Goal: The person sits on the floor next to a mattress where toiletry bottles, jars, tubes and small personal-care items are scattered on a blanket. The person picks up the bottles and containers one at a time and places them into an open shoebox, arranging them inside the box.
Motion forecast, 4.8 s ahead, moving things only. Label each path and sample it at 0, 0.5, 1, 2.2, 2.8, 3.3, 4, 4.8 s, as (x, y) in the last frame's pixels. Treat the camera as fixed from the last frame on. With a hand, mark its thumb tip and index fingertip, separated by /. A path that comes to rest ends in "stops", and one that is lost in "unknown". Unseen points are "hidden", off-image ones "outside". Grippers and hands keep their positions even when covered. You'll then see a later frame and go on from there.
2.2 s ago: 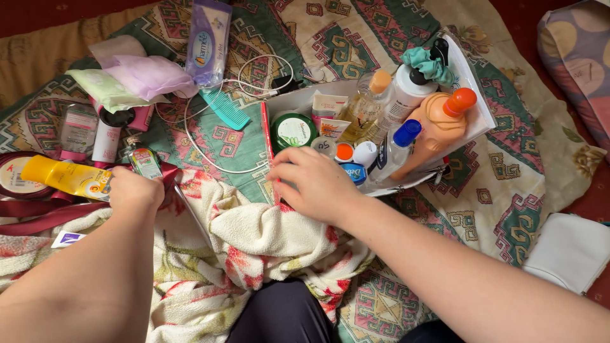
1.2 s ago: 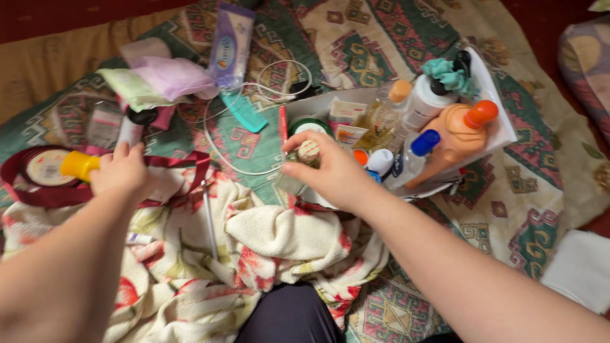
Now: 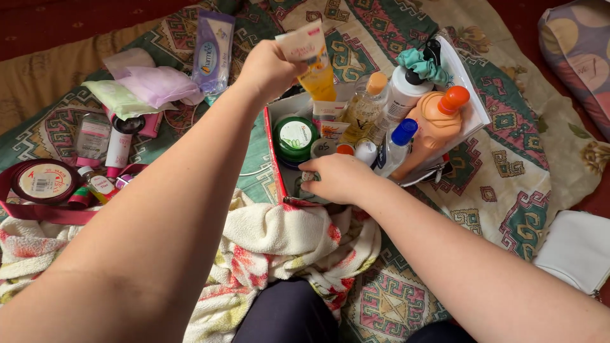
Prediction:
small glass bottle with green label and patterned cap: (307, 183) (309, 181) (301, 171) stops
yellow cosmetic tube: (311, 63) (328, 93) (331, 97) (330, 104) stops
slim white ointment tube with purple label: (103, 233) (103, 233) (103, 233) (103, 233) (73, 263) (315, 128) (324, 126) hidden
left hand: (308, 67)/(308, 63) (322, 96)/(310, 87) (323, 100)/(313, 90) (245, 119)/(245, 106) (146, 240)/(125, 229) (298, 106)/(277, 92) (221, 175)/(217, 171) (169, 177)/(169, 181)
right hand: (305, 189)/(302, 168) (306, 191)/(302, 169) (321, 158)/(320, 153) (345, 135)/(334, 108) (313, 172)/(309, 158) (333, 118)/(332, 104) (340, 111)/(338, 106) (337, 133)/(340, 119)

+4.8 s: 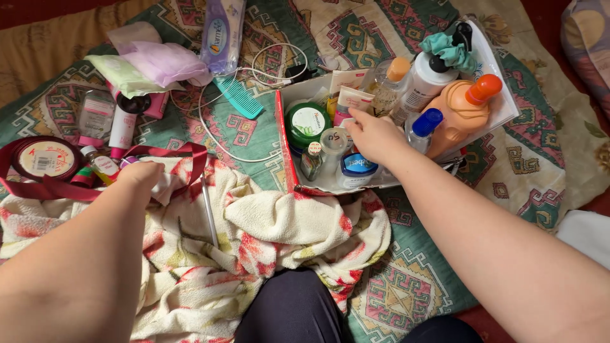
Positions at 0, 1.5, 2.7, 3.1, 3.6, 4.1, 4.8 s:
small dark dropper bottle with purple and white label: (131, 163) (306, 171) hidden (307, 172) stops
small yellow oil bottle with white cap: (102, 164) (102, 164) (243, 147) (341, 159) (325, 175) (326, 171) (328, 165)
white tube with pink cap: (122, 130) (122, 130) (122, 130) (122, 130) (122, 130) (122, 130) (182, 141)
small white tissue: (165, 187) (165, 187) (165, 187) (173, 184) (179, 183) (149, 175) (149, 175)
left hand: (173, 162)/(172, 166) (299, 151)/(305, 146) (245, 175)/(244, 155) (182, 149)/(180, 145) (177, 185)/(172, 178) (152, 136)/(146, 140) (172, 170)/(168, 154)
right hand: (347, 123)/(351, 108) (321, 176)/(319, 167) (277, 167)/(282, 130) (332, 167)/(333, 157) (332, 179)/(331, 166) (304, 172)/(304, 164) (347, 199)/(348, 193)

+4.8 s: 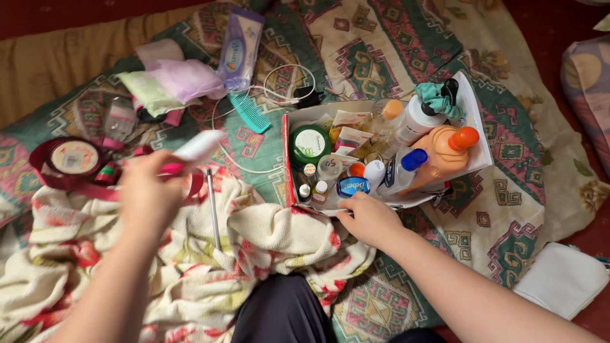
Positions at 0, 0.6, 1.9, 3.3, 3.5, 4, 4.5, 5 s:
white tube with pink cap: (193, 152) (348, 170) (384, 196) stops
clear bottle with pink cap: (118, 123) (118, 123) (118, 123) (239, 134) (258, 184) (303, 198) (349, 215) (345, 230)
dark jar with white lid and pink label: (150, 113) (150, 113) (150, 113) (150, 113) (145, 107) (204, 121) (306, 123) (325, 187)
left hand: (182, 176)/(180, 161) (336, 178)/(336, 174) (309, 180)/(305, 173) (147, 106)/(130, 103) (181, 112)/(156, 104) (247, 145)/(202, 119) (310, 145)/(274, 103) (319, 206)/(295, 162)
right hand: (340, 214)/(342, 208) (368, 246)/(361, 227) (373, 252)/(362, 237) (246, 151)/(245, 151) (266, 200)/(265, 192) (310, 216)/(310, 213) (358, 235)/(352, 230) (358, 249)/(359, 224)

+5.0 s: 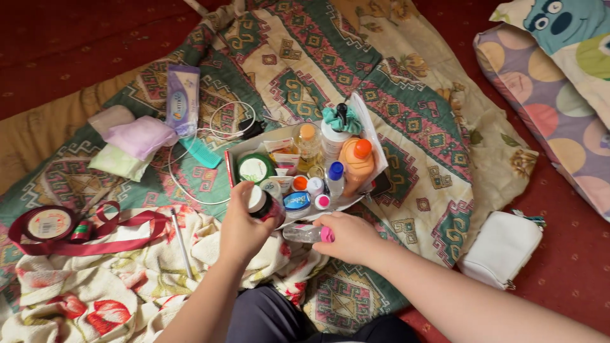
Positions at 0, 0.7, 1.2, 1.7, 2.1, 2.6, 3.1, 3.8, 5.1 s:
clear bottle with pink cap: (306, 233) (303, 253) (306, 254) (318, 257) (319, 253) (315, 247) (305, 211) (279, 189) (282, 190)
dark jar with white lid and pink label: (262, 203) (291, 180) (267, 195) (278, 206) (282, 213) (282, 209) stops
left hand: (275, 217)/(247, 183) (301, 194)/(286, 161) (278, 204)/(257, 177) (280, 221)/(266, 193) (278, 216)/(277, 201) (290, 211)/(290, 205) (280, 213)/(288, 207) (271, 203)/(270, 182) (269, 192)/(269, 190)
right hand: (318, 248)/(319, 225) (305, 248)/(314, 244) (305, 250)/(313, 242) (313, 253)/(319, 242) (315, 248)/(323, 238) (314, 246)/(322, 231) (311, 214)/(319, 203) (285, 193)/(287, 182) (289, 183)/(286, 184)

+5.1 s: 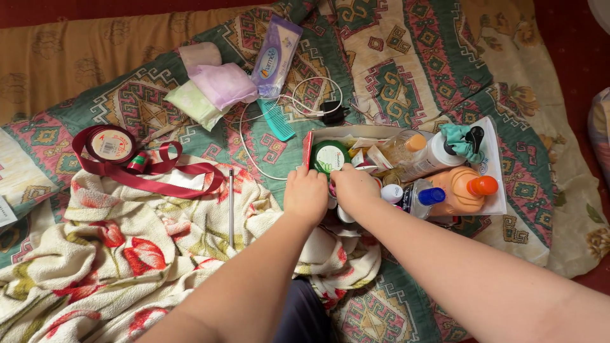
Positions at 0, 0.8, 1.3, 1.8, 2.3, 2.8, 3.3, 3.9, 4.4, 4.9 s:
light green wrapped sanitary pad: (195, 104) (184, 103) (177, 108) (332, 196) (391, 203) (368, 119) (363, 133) (384, 130) (381, 135) (388, 137)
lilac wrapped sanitary pad: (224, 85) (225, 80) (201, 92) (313, 232) (372, 233) (332, 162) (319, 175) (360, 162) (431, 83) (376, 126)
left hand: (319, 188)/(319, 185) (231, 81)/(211, 89) (207, 100)/(207, 109) (287, 228)/(293, 214) (334, 216)/(335, 200) (301, 168)/(299, 149) (295, 185)/(288, 169) (325, 163)/(327, 145) (367, 148)/(355, 112) (379, 177)/(367, 147)
right hand: (341, 185)/(337, 184) (296, 168)/(298, 156) (289, 176)/(288, 167) (331, 184)/(312, 181) (380, 215)/(371, 197) (387, 121)/(375, 107) (386, 128)/(375, 125) (351, 164)/(334, 134) (440, 92)/(445, 68) (398, 123)/(384, 117)

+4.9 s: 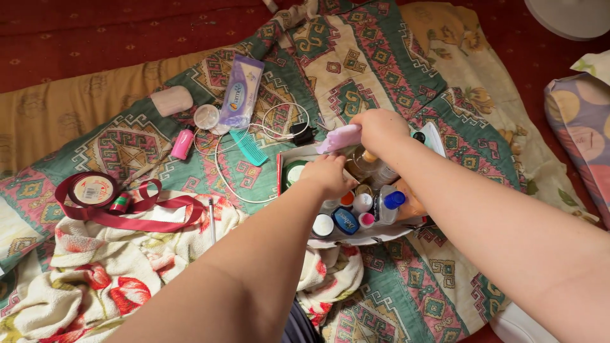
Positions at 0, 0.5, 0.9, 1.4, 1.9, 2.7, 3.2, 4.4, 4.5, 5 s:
lilac wrapped sanitary pad: (340, 138) (335, 101) (377, 198) (421, 194) (346, 121) (350, 146) (343, 151) stops
purple wet wipes pack: (241, 92) (241, 92) (241, 92) (241, 92) (241, 92) (241, 92) (241, 92) (466, 109) (550, 125) (440, 182)
left hand: (356, 185)/(342, 158) (321, 165)/(315, 149) (335, 209)/(329, 176) (318, 181)/(309, 177) (313, 130)/(310, 117) (317, 158)/(317, 151) (239, 162)/(234, 156) (389, 117)/(408, 94) (418, 127)/(434, 96) (384, 215)/(405, 194)
right hand: (366, 133)/(353, 129) (362, 108)/(363, 92) (395, 203)/(390, 183) (387, 227)/(390, 197) (326, 173)/(329, 137) (342, 176)/(342, 162) (305, 169)/(303, 158) (461, 115)/(457, 101) (540, 131)/(546, 116) (428, 190)/(415, 188)

